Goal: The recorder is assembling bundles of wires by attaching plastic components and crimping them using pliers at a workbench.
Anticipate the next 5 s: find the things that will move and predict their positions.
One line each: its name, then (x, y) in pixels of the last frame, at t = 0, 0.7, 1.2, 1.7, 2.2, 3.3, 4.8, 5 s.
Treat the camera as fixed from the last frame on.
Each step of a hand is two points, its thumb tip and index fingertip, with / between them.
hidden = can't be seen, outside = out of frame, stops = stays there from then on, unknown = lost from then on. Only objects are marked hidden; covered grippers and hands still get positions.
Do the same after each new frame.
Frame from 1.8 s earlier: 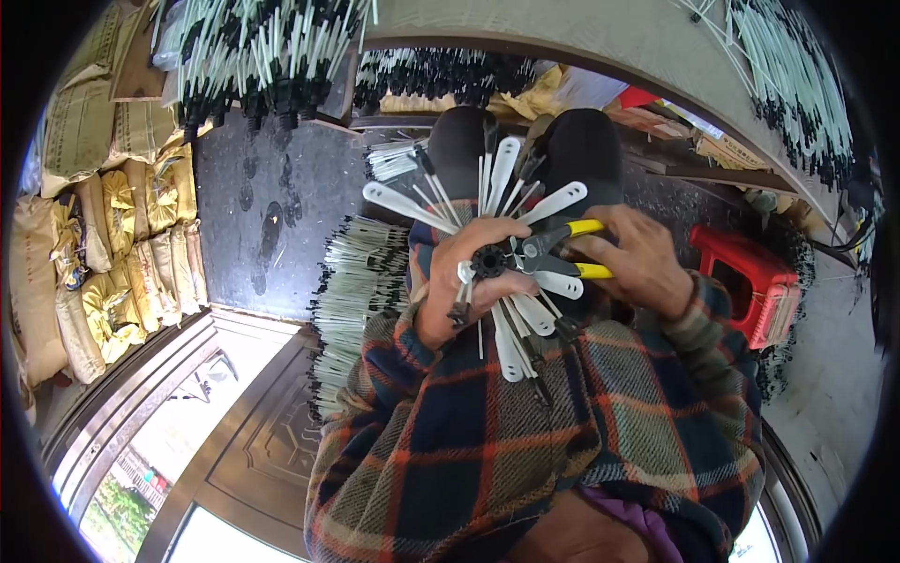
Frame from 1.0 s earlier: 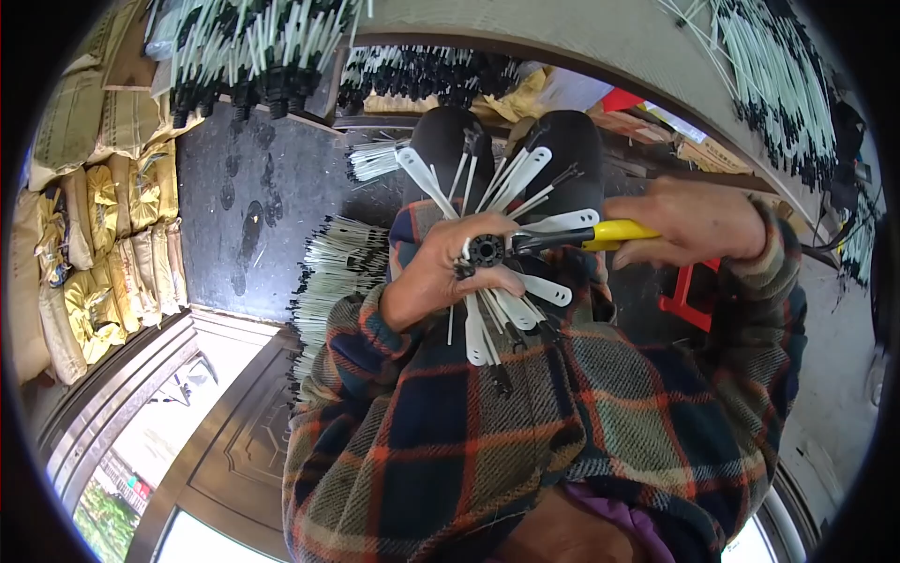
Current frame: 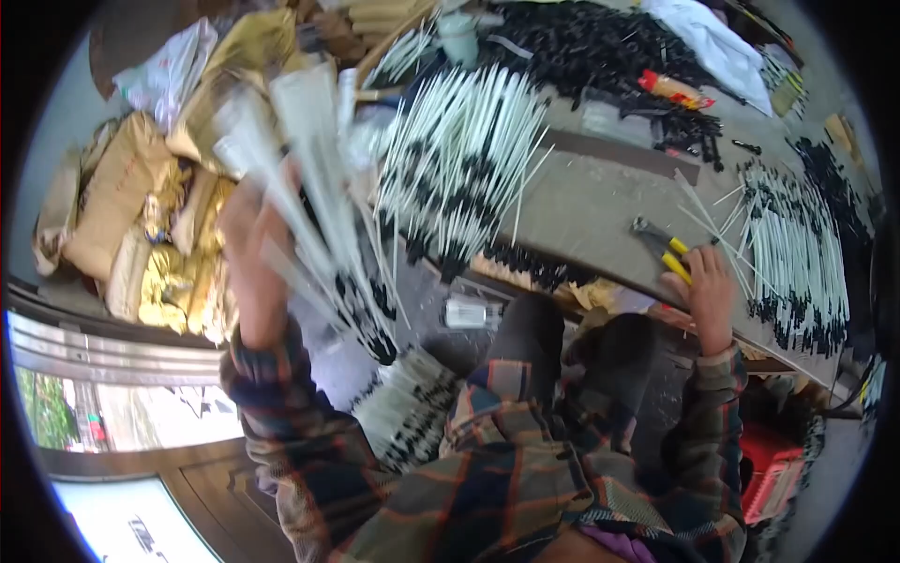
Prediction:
white rib assembly with black hub: (323, 225) (413, 133) hidden hidden hidden hidden hidden hidden
large bundle of white ribs with black tips: (457, 162) (457, 162) (459, 155) (472, 169) (442, 183) (407, 162) (456, 187) (456, 187)
thin white plastic strap: hidden hidden hidden hidden hidden hidden (557, 430) (434, 448)
left hand: (286, 178)/(301, 180) (416, 49)/(415, 44) (356, 176)/(372, 177) (417, 228)/(426, 206) (346, 151)/(356, 156) (293, 157)/(327, 170) (517, 472)/(535, 461) (318, 440)/(341, 439)
right hand: (668, 278)/(688, 258) (653, 276)/(670, 252) (502, 213)/(509, 191) (491, 246)/(491, 225) (510, 210)/(559, 176) (652, 323)/(653, 319) (644, 364)/(614, 356) (634, 369)/(571, 381)

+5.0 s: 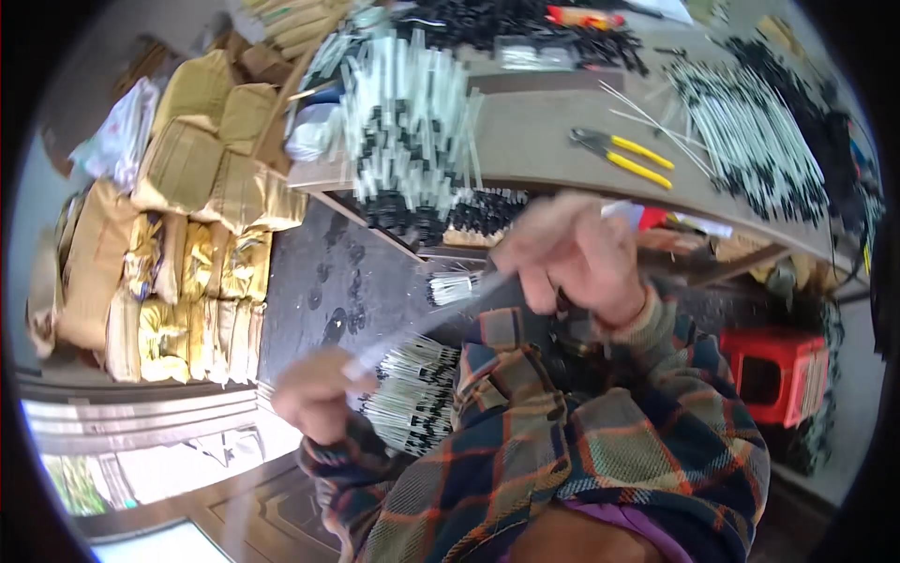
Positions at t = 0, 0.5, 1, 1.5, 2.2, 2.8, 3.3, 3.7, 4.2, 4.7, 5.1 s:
large bundle of white ribs with black tips: (411, 134) (411, 134) (419, 161) (428, 167) (346, 51) (506, 81) (476, 244) (465, 326) (509, 343) (521, 316) (501, 263)
thin white plastic strap: (422, 324) (419, 104) (435, 205) (450, 225) (444, 173) (481, 215) (449, 176) (419, 140) (483, 223) (637, 355) (544, 228)
left hand: (315, 358)/(339, 359) (358, 142)/(358, 158) (365, 203)/(386, 196) (385, 210)/(402, 201) (306, 136)/(357, 98) (418, 74)/(444, 67) (458, 154)/(487, 147) (469, 238)/(500, 229) (503, 248)/(537, 243) (541, 255)/(562, 274) (536, 245)/(559, 261)
right hand: (591, 192)/(535, 219) (481, 114)/(491, 119) (491, 164)/(498, 165) (515, 151)/(508, 148) (480, 4)/(469, 25) (593, 31)/(566, 32) (562, 87)/(538, 116) (534, 165)/(514, 205) (523, 276)/(523, 275) (603, 284)/(598, 264) (538, 269)/(542, 233)

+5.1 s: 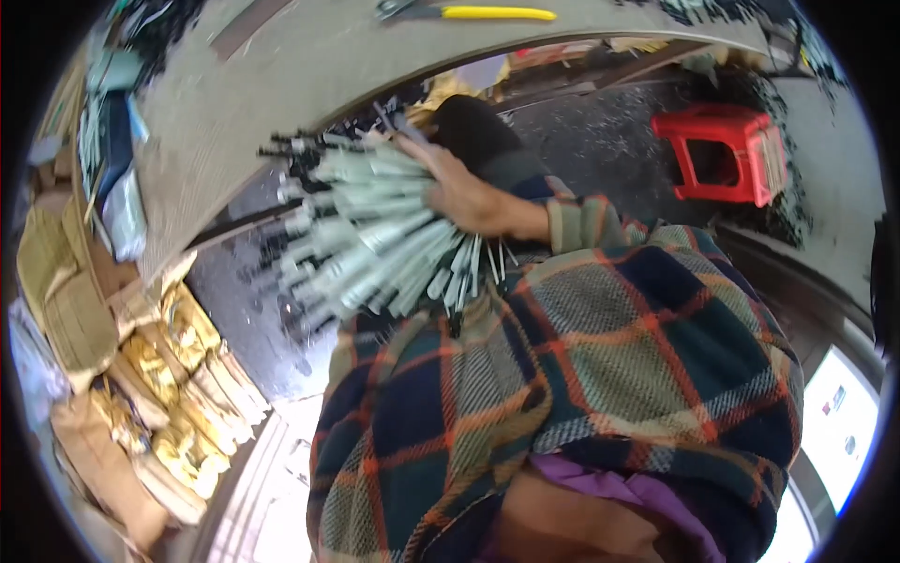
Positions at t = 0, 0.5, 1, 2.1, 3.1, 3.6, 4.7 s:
large bundle of white ribs with black tips: (377, 225) (413, 245) (467, 228) (498, 147) (452, 114) (445, 123) (505, 132)
thin white plastic strap: (408, 129) (609, 103) (570, 143) hidden hidden hidden (567, 203)
left hand: (410, 149)/(446, 149) (403, 143)/(442, 150) (430, 136)/(470, 150) (402, 144)/(404, 119) (390, 102)/(391, 79) (375, 142)/(372, 119) (411, 121)/(423, 114)
right hand: (426, 193)/(408, 141) (560, 116)/(538, 146) (575, 30)/(583, 17) (564, 192)/(545, 171) (530, 209)/(527, 200) (514, 229)/(515, 231) (538, 244)/(534, 232)

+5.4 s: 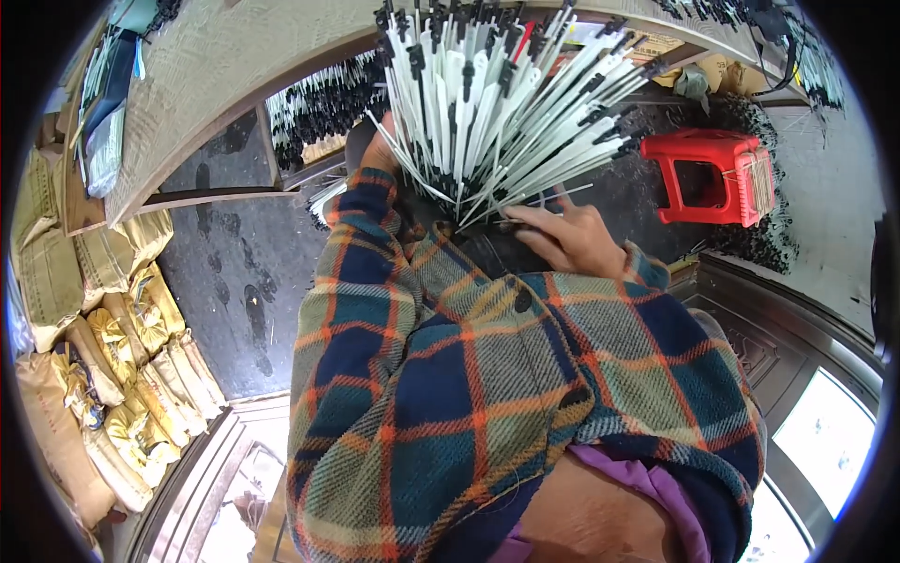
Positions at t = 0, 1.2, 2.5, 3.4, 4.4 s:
thin white plastic strap: (551, 197) (414, 240) (415, 257) (434, 226) (444, 231)
left hand: (412, 95)/(426, 94) (383, 85)/(443, 79) (389, 83)/(452, 78) (438, 87)/(496, 101) (462, 105)/(505, 137)
right hand: (526, 239)/(513, 221) (533, 206)/(527, 182) (508, 193)/(508, 179) (569, 190)/(569, 164) (556, 279)/(557, 269)

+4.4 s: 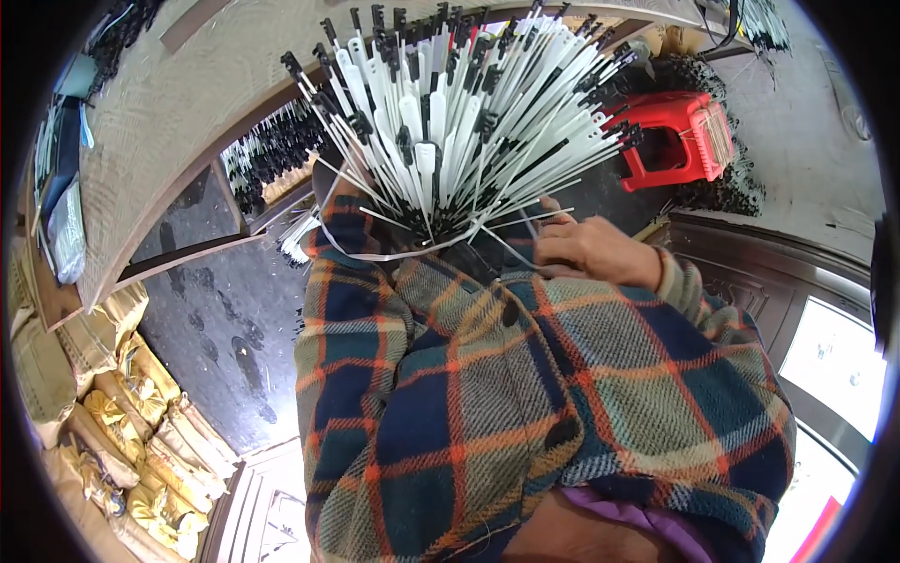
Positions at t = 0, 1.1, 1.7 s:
large bundle of white ribs with black tips: (457, 127) (410, 224) (501, 272)
thin white plastic strap: (429, 251) (485, 127) (394, 166)
left hand: (420, 121)/(468, 145) (379, 127)/(423, 156) (394, 149)/(418, 136)
right hand: (549, 275)/(549, 265) (446, 127)/(434, 128) (441, 75)/(422, 73)

